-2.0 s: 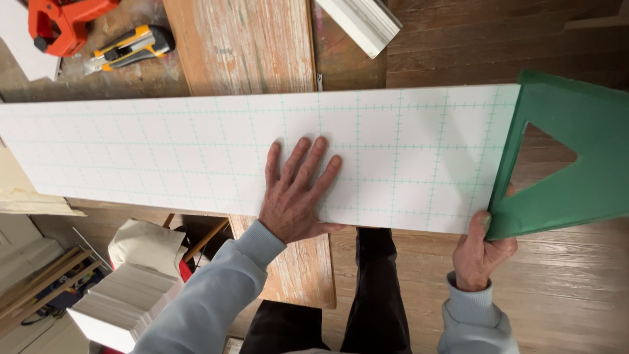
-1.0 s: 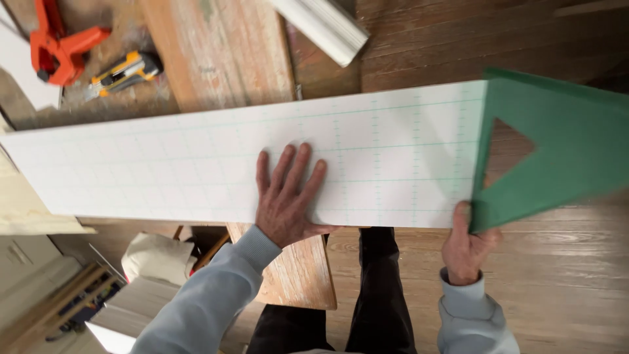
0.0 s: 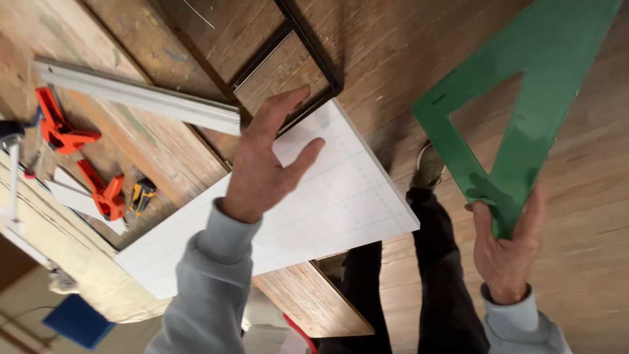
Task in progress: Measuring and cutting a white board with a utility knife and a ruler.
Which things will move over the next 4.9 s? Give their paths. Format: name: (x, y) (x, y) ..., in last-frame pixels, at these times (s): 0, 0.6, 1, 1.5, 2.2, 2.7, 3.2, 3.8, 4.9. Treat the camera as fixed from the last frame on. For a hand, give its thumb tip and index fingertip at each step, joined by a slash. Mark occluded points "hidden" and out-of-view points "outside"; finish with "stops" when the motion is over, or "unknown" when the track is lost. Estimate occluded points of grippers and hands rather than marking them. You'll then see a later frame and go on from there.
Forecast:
green plastic set square: (526, 98) (481, 106) (474, 111) (503, 226) (430, 275) (408, 264) (411, 254) (411, 253) (357, 213)
long white board with green grid: (275, 211) (322, 168) (313, 172) (280, 212) (281, 232) (268, 240) (274, 231) (277, 231) (284, 230)
left hand: (321, 140)/(307, 92) (337, 117)/(337, 74) (331, 115)/(330, 72) (304, 131)/(291, 84) (318, 118)/(317, 66) (310, 130)/(308, 76) (304, 127)/(302, 79) (301, 129)/(296, 81) (314, 110)/(314, 61)
right hand: (483, 203)/(516, 174) (429, 219)/(442, 189) (444, 224)/(447, 202) (461, 276)/(493, 260) (328, 267)/(366, 261) (316, 254)/(344, 255) (318, 250)/(347, 244) (317, 250)/(349, 238) (324, 237)/(366, 231)

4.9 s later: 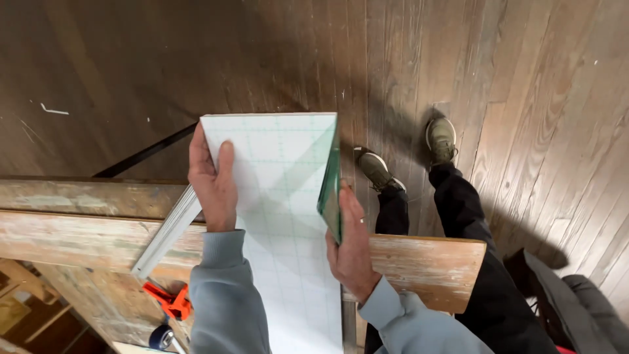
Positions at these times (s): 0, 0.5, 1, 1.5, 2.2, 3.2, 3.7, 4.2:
green plastic set square: (331, 187) (313, 177) (384, 153) (367, 161) (345, 178) (408, 277) (471, 274) (568, 193)
long white board with green grid: (285, 241) (284, 245) (278, 234) (273, 235) (275, 239) (292, 261) (301, 260) (288, 231)
left hand: (227, 144)/(205, 120) (227, 141)/(204, 118) (235, 192)/(180, 175) (262, 254)/(205, 236) (263, 253)/(209, 233) (273, 261)/(228, 250) (329, 321)/(305, 309) (339, 298)/(320, 288)
right hand: (332, 227)/(342, 193) (322, 220)/(338, 185) (328, 222)/(343, 190) (323, 227)/(341, 196) (319, 228)/(336, 196) (424, 298)/(433, 256) (503, 309)/(507, 278) (587, 252)/(599, 237)

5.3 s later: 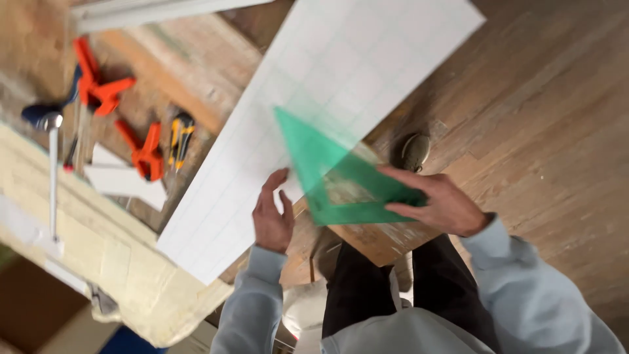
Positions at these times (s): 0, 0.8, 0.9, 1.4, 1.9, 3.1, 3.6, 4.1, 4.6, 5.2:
green plastic set square: (334, 182) (354, 152) (359, 151) (346, 165) (324, 182) stops
long white board with green grid: (290, 123) (290, 123) (290, 123) (290, 123) (290, 123) (290, 123) (290, 123) (375, 127) (386, 122) (380, 117)
rectangular white foam board offcut: (125, 184) (144, 167) (144, 166) (134, 163) (286, 168) outside outside outside outside outside
white foam board offcut with trimmed corner: (106, 157) (106, 157) (106, 157) (136, 158) (311, 147) outside stops
left hand: (283, 190)/(283, 169) (175, 157)/(168, 179) (180, 151)/(169, 178) (171, 169)/(164, 174) (337, 207)/(333, 185) outside (602, 107)/(523, 52) (545, 112)/(494, 67) (561, 113)/(504, 70) (557, 108)/(496, 66)
right hand: (389, 211)/(380, 167) (348, 206)/(355, 167) (347, 205)/(361, 168) (337, 213)/(339, 188) (374, 208)/(375, 169) outside outside outside outside outside

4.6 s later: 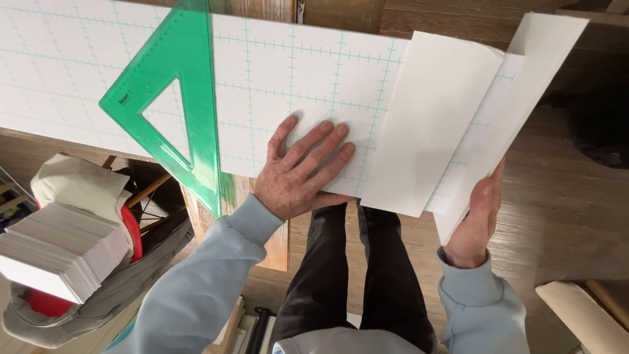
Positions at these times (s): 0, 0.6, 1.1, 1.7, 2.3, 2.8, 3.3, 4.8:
long white board with green grid: (251, 98) (227, 96) (221, 78) (234, 56) stops
rectangular white foam board offcut: (506, 123) (529, 132) (489, 96) (450, 62) (392, 47) (456, 88) (591, 171) outside
white foam board offcut with trimmed corner: (430, 123) (430, 123) (430, 123) (430, 123) (430, 123) (430, 123) (430, 123) outside
left hand: (357, 204)/(353, 147) (357, 199)/(349, 141) (378, 194)/(373, 131) (445, 276)/(422, 233) (394, 66)/(358, 70) (428, 121)/(420, 114) (491, 226)/(470, 179) (372, 171)/(383, 143)
right hand: (489, 183)/(493, 134) (542, 193)/(537, 149) (479, 152)/(455, 125) (453, 219)/(443, 210) unknown

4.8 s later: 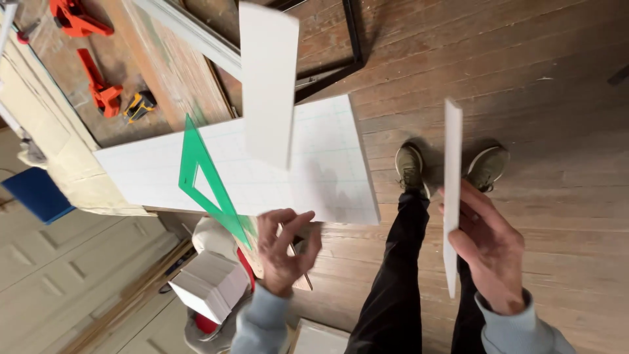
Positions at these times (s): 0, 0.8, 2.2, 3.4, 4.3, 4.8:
rectangular white foam board offcut: (452, 195) (372, 183) (322, 76) (323, 75) (318, 75) (278, 91)
white foam board offcut with trimmed corner: (268, 84) (312, 155) (327, 149) stops
left hand: (310, 223)/(300, 204) (348, 196)/(310, 174) (375, 199)/(337, 170) (376, 202)/(336, 171) (341, 205)/(327, 175) (294, 172)/(291, 157)
right hand: (452, 227)/(463, 184) (412, 200)/(404, 167) (381, 154)/(343, 154) (375, 159)/(348, 151) (373, 158)/(355, 144) (328, 168)/(336, 142)

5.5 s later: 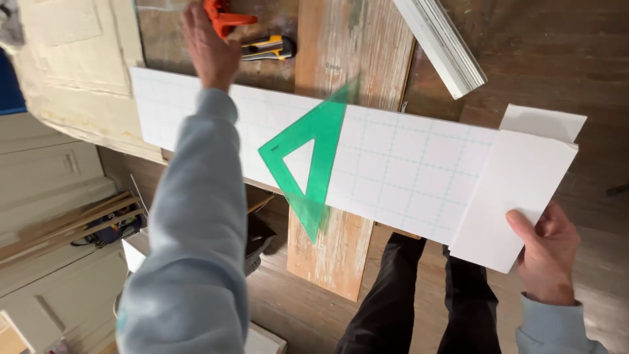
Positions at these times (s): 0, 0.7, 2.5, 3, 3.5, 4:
rectangular white foam board offcut: (543, 124) (586, 120) (569, 109) (561, 101) (551, 97) (578, 120)
white foam board offcut with trimmed corner: (511, 202) (552, 194) (548, 190) (559, 187) (528, 179) (541, 204)
orange spring clamp: (224, 18) (224, 18) hidden hidden outside outside
left hand: (231, 33)/outside (500, 231)/(525, 202) (514, 232)/(514, 227) (526, 232)/(528, 220) (490, 225)/(492, 216) (501, 242)/(494, 232)
right hand: (511, 211)/(523, 190) (544, 212)/(554, 186) outside unknown

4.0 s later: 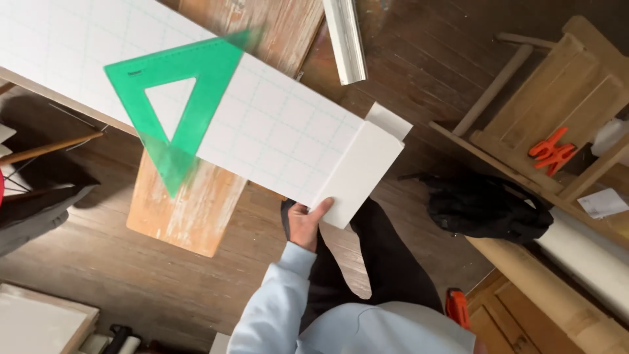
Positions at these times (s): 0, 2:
orange spring clamp: (457, 308) (404, 159)
left hand: (331, 199)/(327, 192) (342, 194)/(341, 188)

